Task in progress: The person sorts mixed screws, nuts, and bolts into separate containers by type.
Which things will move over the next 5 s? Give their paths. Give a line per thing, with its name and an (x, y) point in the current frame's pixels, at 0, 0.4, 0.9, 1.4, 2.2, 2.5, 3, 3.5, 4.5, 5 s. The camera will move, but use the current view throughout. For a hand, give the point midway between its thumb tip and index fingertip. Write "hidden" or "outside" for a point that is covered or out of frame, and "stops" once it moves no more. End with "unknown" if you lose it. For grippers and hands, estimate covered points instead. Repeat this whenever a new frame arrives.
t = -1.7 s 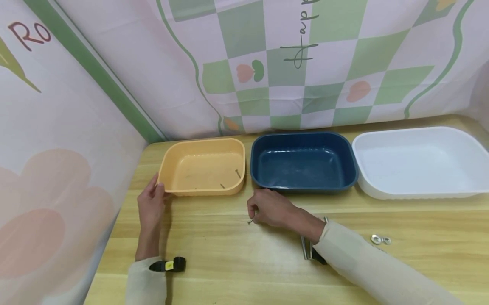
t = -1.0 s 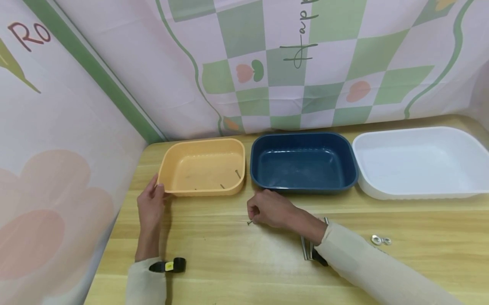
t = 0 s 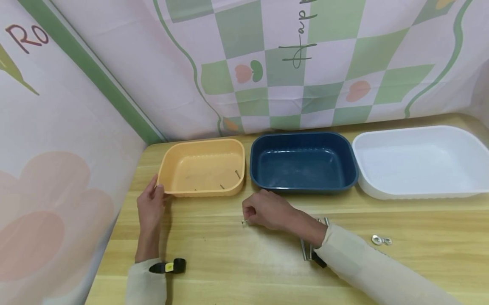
small dark screw: (244, 222) (242, 221) (237, 217) (235, 214) (234, 210) (233, 208) (230, 202) (230, 196) (227, 187) (223, 183)
right hand: (260, 221) (259, 219) (254, 217) (251, 214) (249, 210) (248, 208) (244, 202) (243, 196) (240, 186) (238, 182)

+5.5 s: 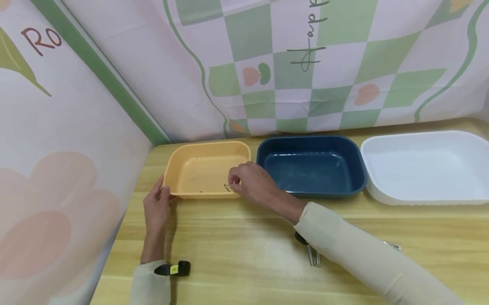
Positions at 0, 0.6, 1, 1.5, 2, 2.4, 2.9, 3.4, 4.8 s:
left hand: (175, 181) (175, 181) (175, 180) (175, 180) (174, 182) (176, 183) (182, 183) (201, 181) (259, 175)
right hand: (243, 185) (239, 183) (239, 182) (242, 183) (246, 184) (252, 185) (262, 189) (271, 193) (304, 208)

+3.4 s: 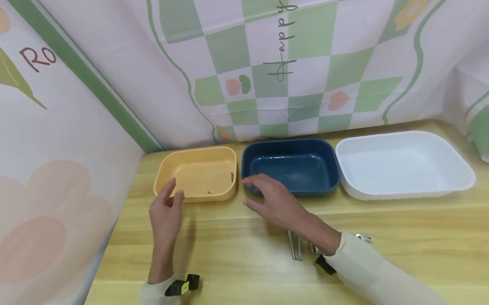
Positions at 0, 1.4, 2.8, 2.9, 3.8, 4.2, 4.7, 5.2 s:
left hand: (188, 184) (243, 176) (256, 180) stops
right hand: (252, 192) (284, 205) (301, 214) (301, 214) (311, 217) (320, 225) (324, 228) (327, 238)

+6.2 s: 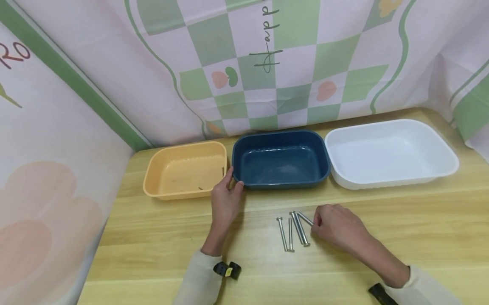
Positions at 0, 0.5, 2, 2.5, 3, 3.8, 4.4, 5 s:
slim silver bolt: (307, 220) (307, 219) (291, 199) (288, 186) (286, 178) (284, 171) (281, 168) (278, 167)
right hand: (328, 229) (326, 227) (309, 203) (306, 191) (304, 184) (300, 175) (297, 172) (293, 170)

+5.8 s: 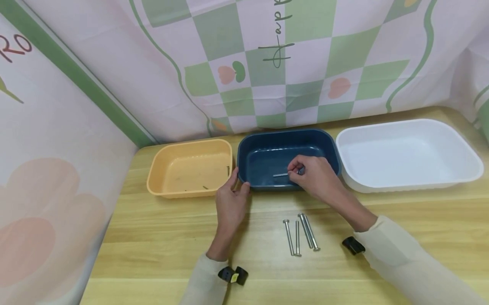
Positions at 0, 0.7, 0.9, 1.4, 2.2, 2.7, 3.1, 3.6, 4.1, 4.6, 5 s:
slim silver bolt: (285, 175) hidden hidden hidden hidden hidden hidden (311, 180) stops
right hand: (300, 173) (299, 171) (298, 171) (297, 172) (300, 174) (299, 177) (301, 183) (303, 192) (306, 201) (309, 211) (310, 219)

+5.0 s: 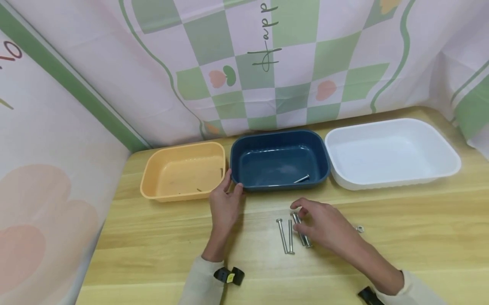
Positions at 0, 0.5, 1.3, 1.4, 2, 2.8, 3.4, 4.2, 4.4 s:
long silver bolt: (303, 230) (303, 230) (302, 229) (302, 230) (304, 229) (303, 224) (303, 220) (297, 201) (296, 197)
right hand: (302, 217) (306, 224) (314, 235) (314, 235) (315, 233) (318, 228) (319, 222) (313, 202) (311, 197)

